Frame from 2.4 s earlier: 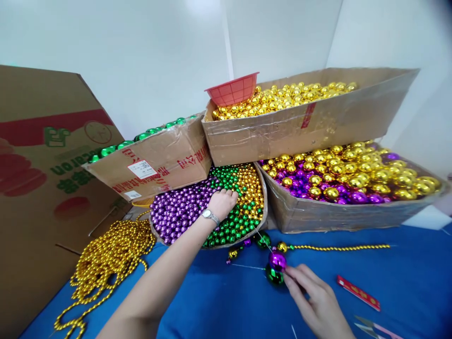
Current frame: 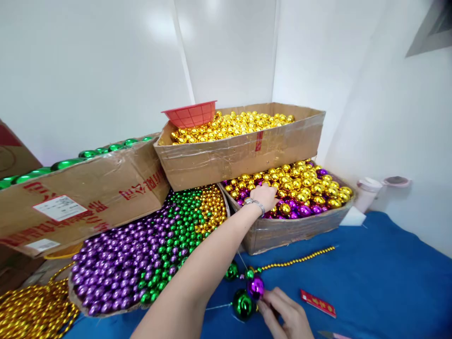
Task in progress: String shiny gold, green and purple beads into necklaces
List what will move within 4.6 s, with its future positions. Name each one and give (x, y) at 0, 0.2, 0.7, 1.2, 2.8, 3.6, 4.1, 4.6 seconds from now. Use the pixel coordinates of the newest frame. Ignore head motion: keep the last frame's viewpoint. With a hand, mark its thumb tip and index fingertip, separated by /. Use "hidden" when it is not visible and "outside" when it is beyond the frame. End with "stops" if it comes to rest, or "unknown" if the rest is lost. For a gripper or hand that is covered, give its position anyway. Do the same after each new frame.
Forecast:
long threading needle: (243, 262) (252, 259) (223, 286) (222, 290) (211, 305) (212, 319) hidden hidden
large purple bead: (256, 286) (263, 287) (243, 317) (243, 318) (225, 336) outside outside outside
small green bead: (249, 274) (258, 273) (233, 301) (233, 303) (216, 315) (217, 327) outside outside
medium gold bead: hidden (260, 200) (198, 274) (196, 280) (198, 301) (189, 322) outside outside
left hand: (284, 201)/(280, 196) (266, 201)/(265, 195) (197, 275)/(203, 257) (198, 279)/(202, 266) (198, 299)/(196, 289) (191, 324)/(188, 309) outside outside
right hand: (263, 305)/(258, 309) (269, 306)/(263, 308) (256, 338)/(248, 331) (257, 338)/(249, 332) outside outside/(234, 335) unknown

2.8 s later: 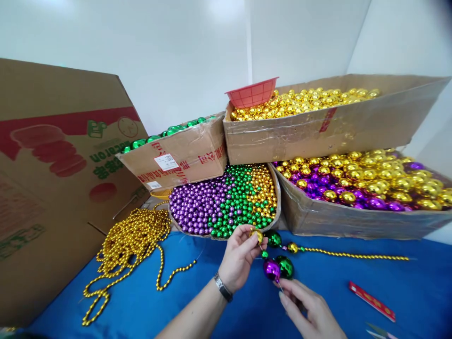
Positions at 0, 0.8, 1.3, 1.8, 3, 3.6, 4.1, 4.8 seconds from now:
long threading needle: (261, 248) (261, 257) hidden hidden hidden hidden hidden (245, 272)
large purple bead: (272, 270) (271, 278) (264, 289) (256, 300) (260, 299) (259, 298) (258, 297) (265, 297)
small green bead: (265, 255) (264, 264) (256, 274) (248, 286) (252, 286) (251, 285) (250, 283) (256, 286)
medium gold bead: (256, 237) (251, 246) (241, 270) (233, 282) (241, 277) (240, 276) (241, 272) (220, 260)
left hand: (257, 236)/(253, 230) (254, 247)/(249, 239) (249, 289)/(241, 260) (234, 282)/(234, 269) (237, 265)/(241, 265) (235, 263)/(239, 265) (238, 267)/(240, 262) (220, 259)/(225, 245)
right hand: (282, 297)/(274, 286) (277, 296)/(277, 275) unknown

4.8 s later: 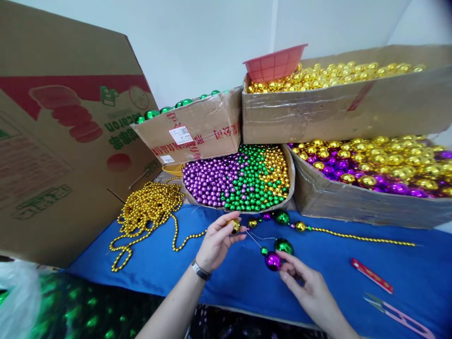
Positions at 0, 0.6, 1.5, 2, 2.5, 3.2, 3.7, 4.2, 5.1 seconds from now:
long threading needle: (254, 240) (254, 240) (257, 247) (257, 249) (257, 248) (264, 244) (265, 239) (310, 234) (445, 220)
large purple bead: (273, 261) (272, 262) (271, 263) (271, 263) (270, 262) (262, 260) (272, 261) hidden hidden
medium gold bead: (234, 226) (235, 225) (245, 234) (247, 236) (247, 236) (257, 250) (272, 254) (294, 277) (279, 264)
left hand: (235, 225)/(239, 214) (240, 228)/(237, 216) (254, 241)/(248, 227) (256, 244)/(249, 229) (256, 246)/(251, 230) (256, 243)/(261, 239) (258, 237)/(263, 227) (293, 285)/(305, 270) (274, 269)/(280, 250)
right hand: (282, 272)/(277, 253) (282, 272)/(276, 252) (280, 275)/(274, 255) (281, 272)/(274, 253) (279, 273)/(274, 254) (280, 263)/(270, 248) (278, 253)/(267, 245) (327, 269)/(306, 248) (409, 263)/(381, 239)

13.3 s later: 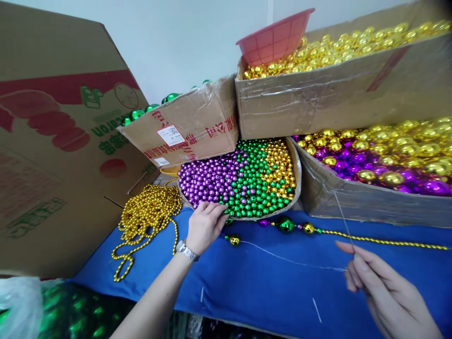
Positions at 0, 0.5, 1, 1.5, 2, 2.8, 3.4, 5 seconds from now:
long threading needle: hidden (311, 227) (293, 229) (271, 229) (275, 229) (297, 216) hidden hidden
small purple bead: hidden hidden hidden (249, 206) (252, 207) (309, 233) hidden hidden
left hand: (227, 216)/(228, 208) (227, 215)/(228, 207) (233, 193)/(234, 191) (246, 204)/(250, 201) (251, 205)/(259, 202) (296, 195)/(302, 195) (351, 152)/(349, 151) outside

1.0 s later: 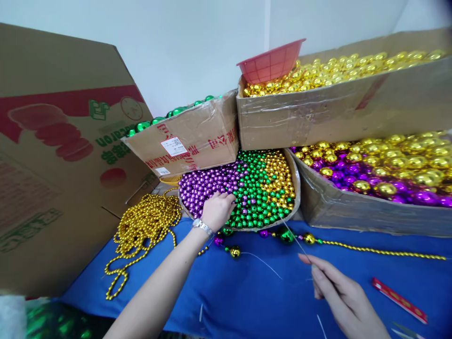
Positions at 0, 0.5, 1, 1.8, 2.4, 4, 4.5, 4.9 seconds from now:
long threading needle: (296, 240) (275, 241) (278, 240) (300, 227) hidden hidden hidden hidden
small purple bead: hidden (252, 216) (255, 217) (312, 244) hidden hidden hidden hidden
left hand: (236, 203)/(236, 202) (250, 214)/(253, 212) (254, 216)/(261, 213) (299, 206)/(304, 205) (347, 164)/(346, 163) outside outside (85, 257)/(119, 255)
right hand: (315, 275)/(302, 257) (302, 274)/(289, 257) (306, 273)/(293, 256) (321, 256)/(311, 255) unknown

